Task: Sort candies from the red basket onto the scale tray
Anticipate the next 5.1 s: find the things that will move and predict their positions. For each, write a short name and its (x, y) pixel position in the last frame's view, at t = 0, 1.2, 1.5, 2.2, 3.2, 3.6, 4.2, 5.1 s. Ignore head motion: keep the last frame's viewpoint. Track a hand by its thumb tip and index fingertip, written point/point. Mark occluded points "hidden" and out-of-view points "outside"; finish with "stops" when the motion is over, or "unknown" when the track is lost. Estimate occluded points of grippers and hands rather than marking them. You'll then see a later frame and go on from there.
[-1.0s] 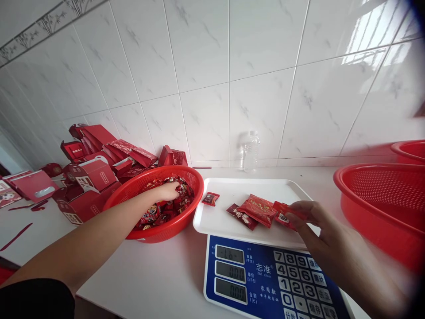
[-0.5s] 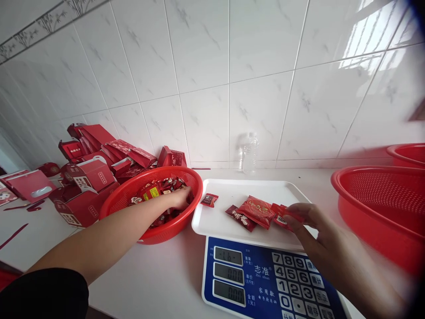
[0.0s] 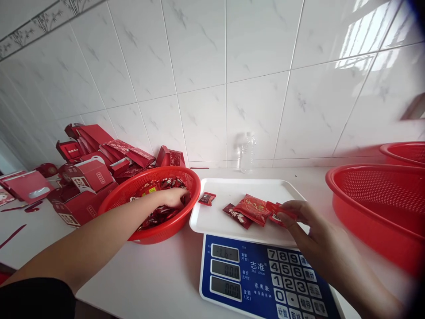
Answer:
large red snack packet: (254, 209) (254, 209) (260, 209) (263, 209) (263, 207) (264, 209) stops
orange-red wrapped candy: (280, 213) (290, 210) (289, 208) (295, 200) (290, 199) stops
dark red candy with white label: (238, 215) (238, 215) (246, 220) (247, 224) (248, 226) (249, 228) (245, 222) (245, 222)
left hand: (186, 207)/(188, 202) (245, 198)/(239, 187) (268, 211)/(262, 196) (278, 223)/(273, 205) (282, 223)/(265, 195) (284, 226)/(269, 200) (262, 192)/(259, 195) (267, 190)/(263, 185)
right hand: (278, 214)/(281, 211) (293, 209)/(289, 210) (290, 210)/(286, 211) (301, 201)/(297, 204) (298, 203)/(295, 206) (299, 202)/(295, 206) (299, 203)/(295, 206) (302, 206)/(296, 207)

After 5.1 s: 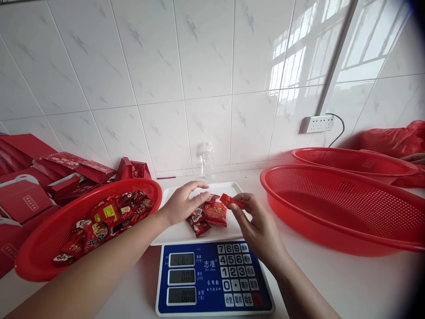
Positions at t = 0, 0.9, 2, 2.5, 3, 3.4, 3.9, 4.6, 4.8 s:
large red snack packet: (215, 213) (215, 213) (215, 213) (215, 213) (215, 213) (215, 213) (214, 212) (236, 212) (252, 203)
orange-red wrapped candy: (227, 200) (141, 212) hidden hidden hidden hidden hidden hidden hidden
left hand: (211, 194)/(211, 190) (142, 207)/(149, 216) (172, 228)/(164, 207) (169, 229)/(167, 211) (170, 234)/(169, 215) (170, 232)/(169, 214) (172, 233)/(176, 219) (174, 232)/(180, 221) (170, 230)/(177, 218)
right hand: (233, 204)/(232, 205) (220, 212)/(218, 208) (209, 207)/(207, 208) unknown

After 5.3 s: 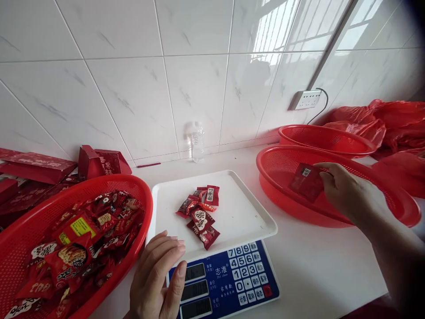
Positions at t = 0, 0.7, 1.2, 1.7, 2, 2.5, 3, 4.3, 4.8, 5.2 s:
dark red candy with white label: (207, 236) (207, 236) (207, 236) (207, 236) (207, 236) (207, 236) (207, 236) (207, 236) (207, 236) (203, 245)
small red candy with dark label: (187, 207) (187, 207) (187, 207) (187, 207) (187, 207) (187, 207) (187, 207) (292, 169) (319, 191) (319, 191)
red candy with white heart label: (200, 219) (200, 219) (200, 219) (200, 219) (200, 219) (200, 219) (200, 219) (200, 219) (200, 219) (200, 230)
small orange-red candy: (211, 196) (211, 196) (210, 200) (219, 210) (243, 188) hidden hidden hidden hidden hidden
left hand: (176, 261)/(185, 249) (179, 261)/(188, 251) (180, 261)/(190, 253) (181, 262)/(192, 255) (181, 263)/(192, 256) (181, 265)/(194, 258) (180, 266)/(192, 259) (177, 269)/(190, 260) (179, 268)/(190, 260) (181, 269)/(192, 261)
right hand: (322, 171)/(312, 168) (224, 213)/(215, 196) (210, 212)/(202, 206) (223, 209)/(222, 213) (248, 190)/(247, 194) (287, 182)/(291, 183) (199, 212)/(191, 193) (284, 172)/(284, 165) (215, 252)/(197, 222) (204, 270)/(188, 247)

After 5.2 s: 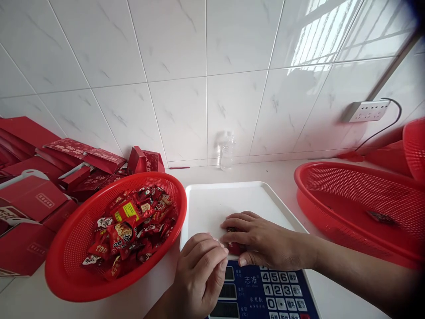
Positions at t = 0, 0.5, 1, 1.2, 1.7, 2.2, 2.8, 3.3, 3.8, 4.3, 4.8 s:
dark red candy with white label: (236, 247) (266, 253) hidden hidden hidden hidden hidden hidden hidden hidden hidden
red candy packet with white edge: hidden hidden hidden hidden hidden hidden (133, 239) (175, 211) (215, 221) (227, 223) (230, 225)
red candy with gold label: hidden hidden hidden hidden hidden hidden hidden (188, 193) (260, 207) (253, 205) (246, 213)
small orange candy with yellow print: hidden hidden hidden hidden hidden hidden hidden hidden (212, 201) (223, 207) (222, 207)
left hand: (218, 260)/(230, 255) (221, 263)/(233, 258) (225, 261)/(236, 257) (224, 252)/(232, 248) (169, 236)/(175, 211) (172, 233)/(176, 218) (162, 214)/(160, 213) (194, 181)/(192, 185) (222, 208)/(218, 196) (234, 220)/(234, 200) (183, 198)/(182, 188)
right hand: (238, 268)/(220, 245) (250, 246)/(261, 252) (312, 208)/(309, 194) (266, 249)/(251, 223) (244, 270)/(217, 228) (250, 269)/(223, 231) (250, 253)/(229, 217) (249, 234)/(230, 205) (258, 209)/(246, 191) (256, 209)/(246, 195) (251, 213)/(240, 194)

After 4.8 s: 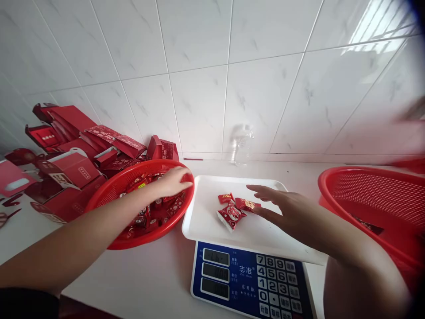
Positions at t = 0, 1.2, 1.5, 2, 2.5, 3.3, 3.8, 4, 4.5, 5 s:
dark red candy with white label: hidden hidden hidden hidden hidden (203, 193) (216, 205) stops
red and white candy packet: hidden hidden hidden hidden (167, 193) (197, 172) (222, 188) (230, 183) (242, 191) (238, 191)
left hand: (191, 184)/(191, 176) (156, 198)/(162, 187) (163, 201)/(167, 188) (167, 207)/(173, 192) (162, 201)/(169, 195) (211, 183)/(207, 177) (231, 198)/(226, 188) (244, 190)/(235, 180) (266, 212)/(261, 201) (182, 177)/(179, 179)
right hand: (253, 206)/(246, 187) (252, 214)/(242, 189) (249, 213)/(240, 192) (249, 222)/(235, 197) (250, 219)/(236, 194) (262, 210)/(252, 185) (269, 209)/(257, 183) (269, 211)/(256, 184) (269, 210)/(254, 184) (264, 210)/(250, 185)

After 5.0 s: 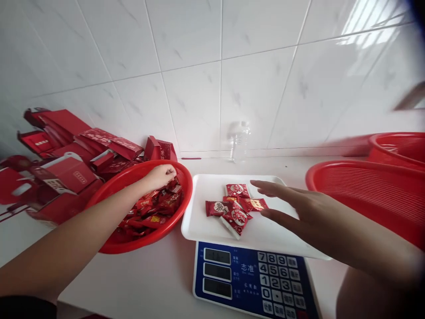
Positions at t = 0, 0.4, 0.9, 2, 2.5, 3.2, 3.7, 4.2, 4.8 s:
red candy packet with white edge: (236, 221) (236, 221) (236, 221) (236, 221) (236, 221) (238, 224) (296, 193) (350, 202) (350, 199)
left hand: (179, 177)/(177, 179) (153, 209)/(158, 200) (148, 209)/(150, 205) (225, 189)/(230, 188) (213, 177)/(215, 166) (167, 167)/(173, 168) (179, 167)/(183, 167) (200, 173)/(203, 171) (203, 172)/(205, 171)
right hand: (262, 207)/(247, 182) (259, 210)/(244, 184) (259, 210)/(244, 184) (266, 205)/(253, 181) (263, 204)/(250, 181) (249, 230)/(220, 217) (295, 196)/(287, 189) (344, 199)/(341, 202) (343, 194)/(344, 197)

